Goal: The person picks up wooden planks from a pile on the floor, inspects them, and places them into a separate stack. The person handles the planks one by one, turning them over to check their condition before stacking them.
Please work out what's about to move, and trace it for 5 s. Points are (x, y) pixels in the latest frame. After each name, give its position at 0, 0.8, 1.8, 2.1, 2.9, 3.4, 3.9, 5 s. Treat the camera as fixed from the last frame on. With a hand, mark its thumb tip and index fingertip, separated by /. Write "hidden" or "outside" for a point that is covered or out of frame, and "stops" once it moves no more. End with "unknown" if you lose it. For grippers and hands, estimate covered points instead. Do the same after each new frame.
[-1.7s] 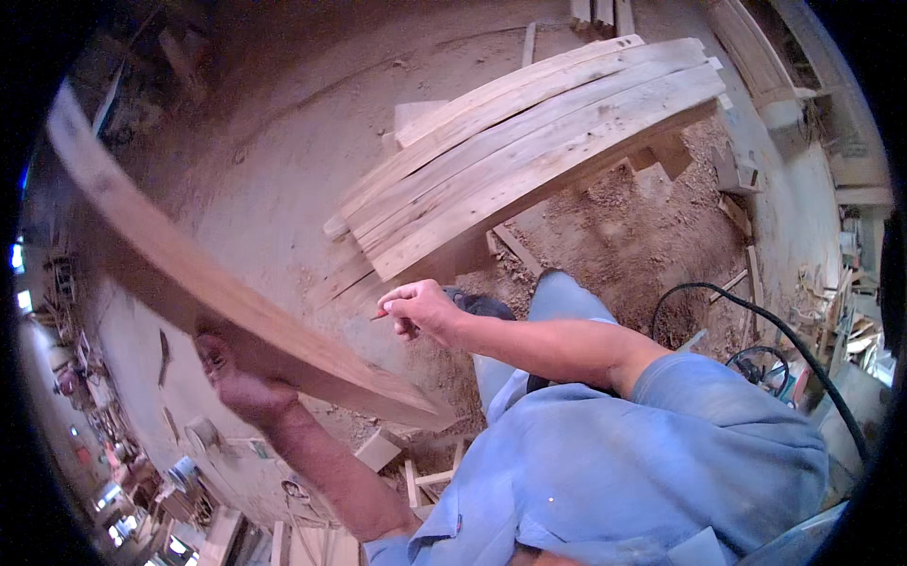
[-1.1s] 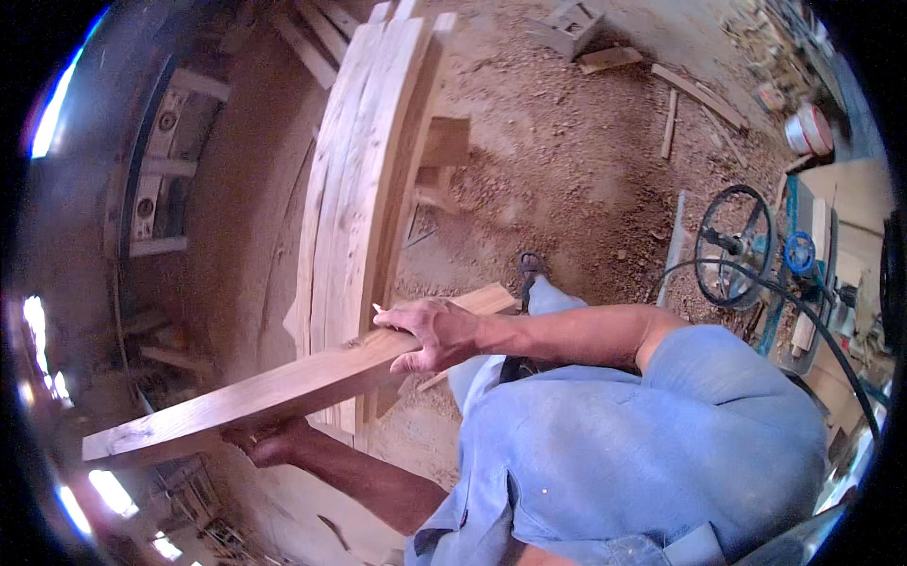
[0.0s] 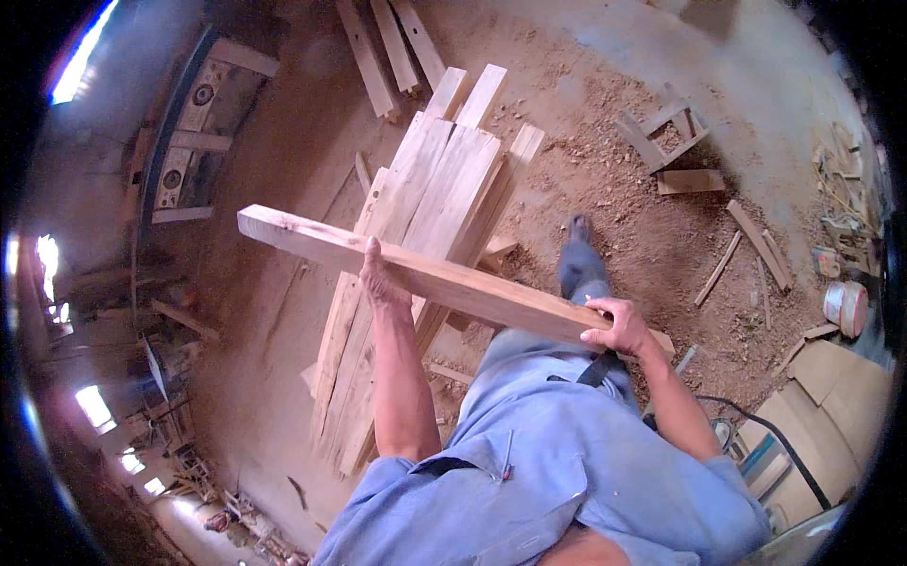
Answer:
long wooden plank with a knot near one end: (439, 283) (474, 164) (447, 135) (440, 134) (437, 134) (438, 133) (439, 133) (450, 139)
red pencil: hidden hidden (546, 148) (514, 133) (504, 137) stops
left hand: (371, 240)/(374, 235) (423, 132)/(419, 139) (386, 113)/(388, 118) (383, 114)/(391, 117) stops
right hand: (586, 341)/(590, 303) (600, 218)/(599, 203) (550, 175)/(549, 154) (514, 157)/(510, 135) stops

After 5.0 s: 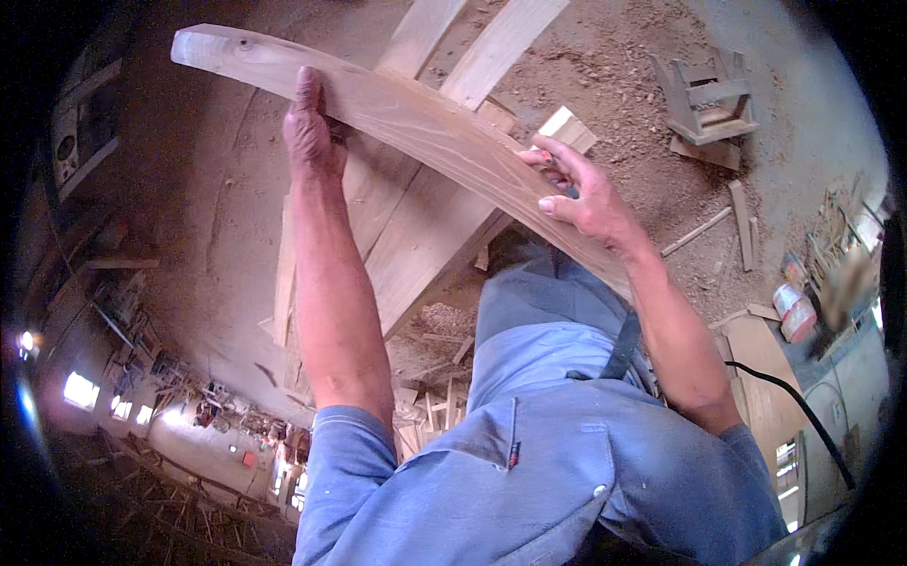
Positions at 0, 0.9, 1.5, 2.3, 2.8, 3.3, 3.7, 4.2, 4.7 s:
long wooden plank with a knot near one end: (437, 134) (447, 137) (408, 114) (392, 110) (391, 109) (390, 112) (389, 111) (390, 111) (414, 117)
red pencil: (540, 154) (542, 146) (491, 121) (400, 71) (395, 75) (394, 76) (394, 73) (396, 73) (486, 123)
left hand: (306, 72)/(324, 69) (371, 85)/(309, 87) (452, 133)/(378, 138) (452, 140)/(386, 140) (452, 141)/(385, 141) (451, 143)/(386, 141) (446, 143)/(383, 141) (444, 145)/(383, 140) (447, 141)/(371, 135)
right hand: (548, 208)/(540, 142) (535, 200)/(540, 128) (493, 167)/(489, 104) (395, 109)/(404, 58) (405, 109)/(401, 62) (404, 110)/(397, 65) (406, 108)/(400, 64) (406, 109)/(403, 61) (496, 169)/(489, 111)

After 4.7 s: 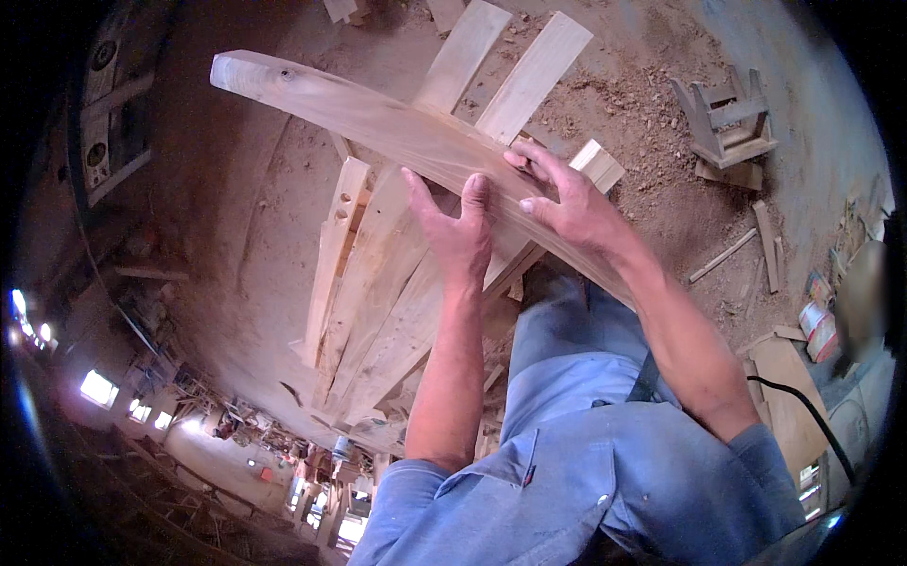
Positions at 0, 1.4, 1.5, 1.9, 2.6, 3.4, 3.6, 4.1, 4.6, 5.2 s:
long wooden plank with a knot near one end: (451, 153) (496, 182) (494, 182) (465, 157) (474, 183) (472, 164) stops
red pencil: (519, 158) (565, 192) (565, 192) (575, 194) (606, 206) (580, 194) stops
left hand: (483, 177)/(409, 169) (469, 173)/(408, 156) (468, 172)/(408, 154) (480, 170)/(416, 150) (572, 237)/(524, 204) (389, 161)/(427, 97) stops
right hand: (529, 203)/(521, 147) (567, 232)/(563, 179) (567, 231)/(563, 179) (572, 231)/(573, 179) (600, 230)/(598, 198) (566, 237)/(574, 185) stops

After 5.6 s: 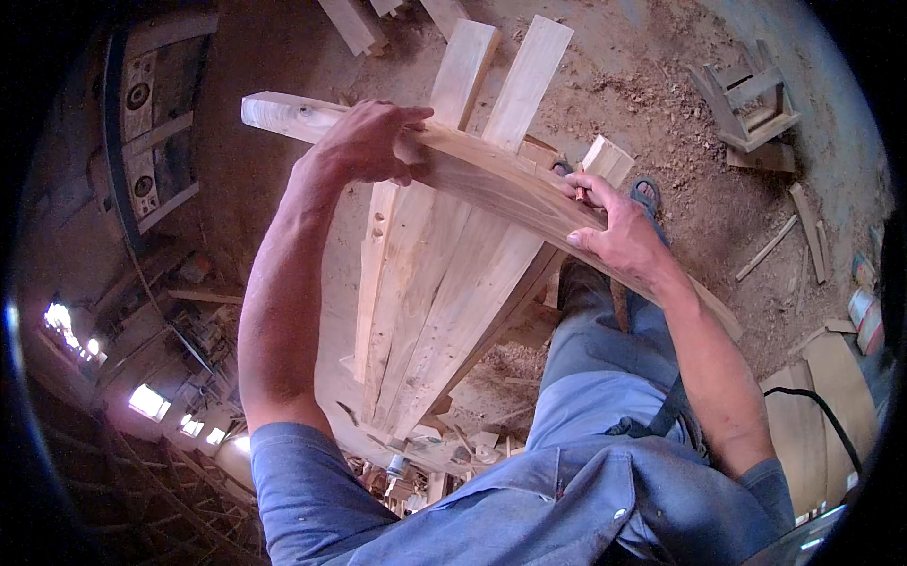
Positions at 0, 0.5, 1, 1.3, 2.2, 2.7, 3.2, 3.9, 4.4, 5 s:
long wooden plank with a knot near one end: (476, 171) (491, 182) (492, 181) (484, 176) (489, 180) (494, 182) (510, 191) (414, 219) (405, 221) (424, 206)
red pencil: (580, 190) (578, 186) (579, 184) (578, 188) (579, 188) (579, 185) (642, 177) (442, 208) (423, 176) hidden
left hand: (399, 173)/(426, 109) (395, 176)/(421, 110) (397, 181)/(431, 107) (402, 173)/(430, 104) (400, 175)/(423, 110) (400, 176)/(427, 112) (483, 200)/(469, 139) (596, 247)/(566, 214) (605, 258)/(582, 210) (624, 268)/(604, 219)
right hand: (578, 237)/(576, 183) (573, 240)/(573, 182) (571, 238)/(571, 180) (576, 237)/(573, 182) (575, 237)/(575, 182) (575, 237)/(573, 178) (625, 208)/(634, 171) (458, 235)/(456, 228) (432, 208)/(440, 208) (457, 220)/(465, 216)

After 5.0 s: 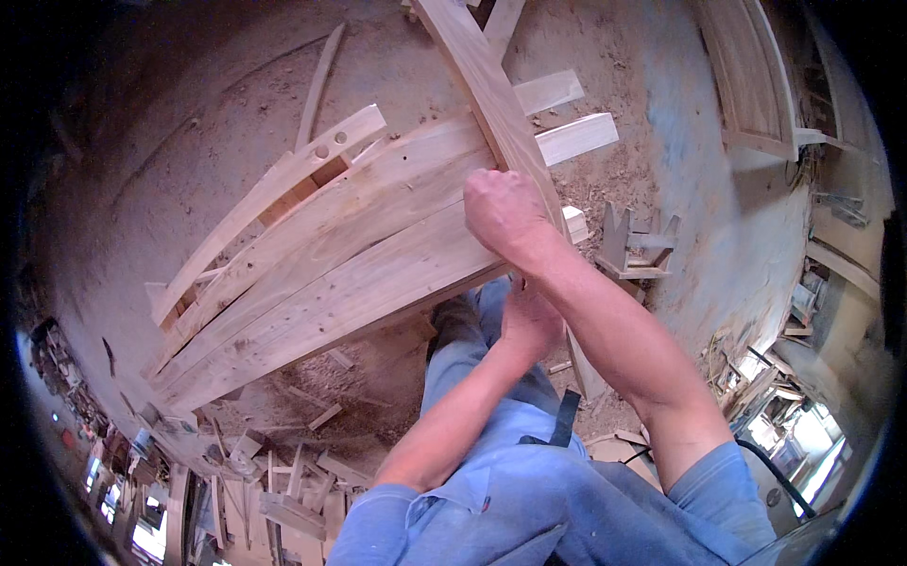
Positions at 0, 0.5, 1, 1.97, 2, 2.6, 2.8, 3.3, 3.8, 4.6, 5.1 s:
long wooden plank with a knot near one end: (522, 158) (527, 169) (521, 142) (521, 142) (521, 142) (597, 184) (573, 178) (569, 198) (573, 195) (559, 207) (570, 285)
red pencil: hidden hidden hidden hidden hidden (607, 250) (588, 211) (567, 208) (566, 208) (566, 208) (578, 295)
left hand: (564, 303)/(567, 261) (565, 311)/(571, 273) (543, 376)/(564, 349) (518, 364)/(527, 339) (517, 364)/(526, 339) (479, 188)/(509, 148) (466, 128)/(516, 102) (457, 115)/(501, 102) (468, 110)/(517, 112) (468, 104)/(514, 103) (480, 201)/(506, 198)
right hand: (481, 189)/(482, 191) (492, 199)/(494, 199) (519, 244)/(522, 236) (488, 175)/(488, 172) (495, 189)/(495, 186) (593, 284)/(599, 264) (558, 252)/(573, 220) (530, 266)/(558, 214) (528, 263)/(561, 213) (536, 263)/(554, 210) (549, 343)/(569, 298)

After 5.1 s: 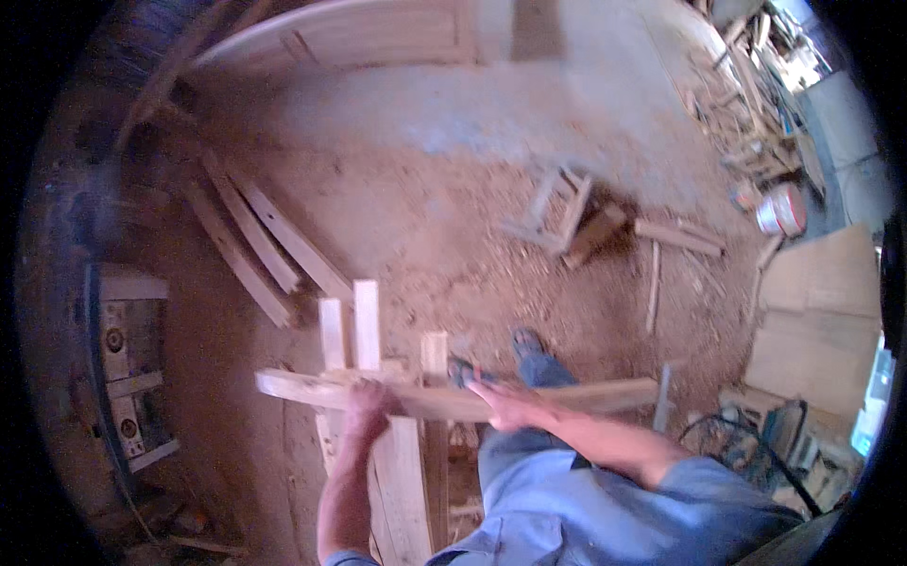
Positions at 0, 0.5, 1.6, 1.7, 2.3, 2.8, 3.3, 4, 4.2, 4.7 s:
long wooden plank with a knot near one end: (432, 403) (493, 455) (539, 421) (543, 413) (561, 408) (590, 378) (640, 318) (704, 232) (726, 210) (737, 166)
red pencil: (476, 374) (530, 391) hidden hidden hidden hidden hidden hidden hidden hidden
left hand: (378, 411)/(384, 393) (459, 469)/(456, 455) (481, 443)/(476, 432) (478, 432)/(474, 422) (472, 430)/(468, 415) (519, 392)/(504, 381) (564, 316)/(559, 292) (613, 211)/(605, 206) (655, 190)/(642, 179) (707, 164)/(693, 153)
right hand: (498, 417)/(475, 382) (565, 427)/(532, 406) (572, 395)/(561, 382) (572, 391)/(565, 382) (583, 393)/(572, 386) (597, 357)/(587, 361) (639, 297)/(631, 307) (737, 246)/(727, 251) (749, 222)/(740, 227) (729, 167)/(728, 172)

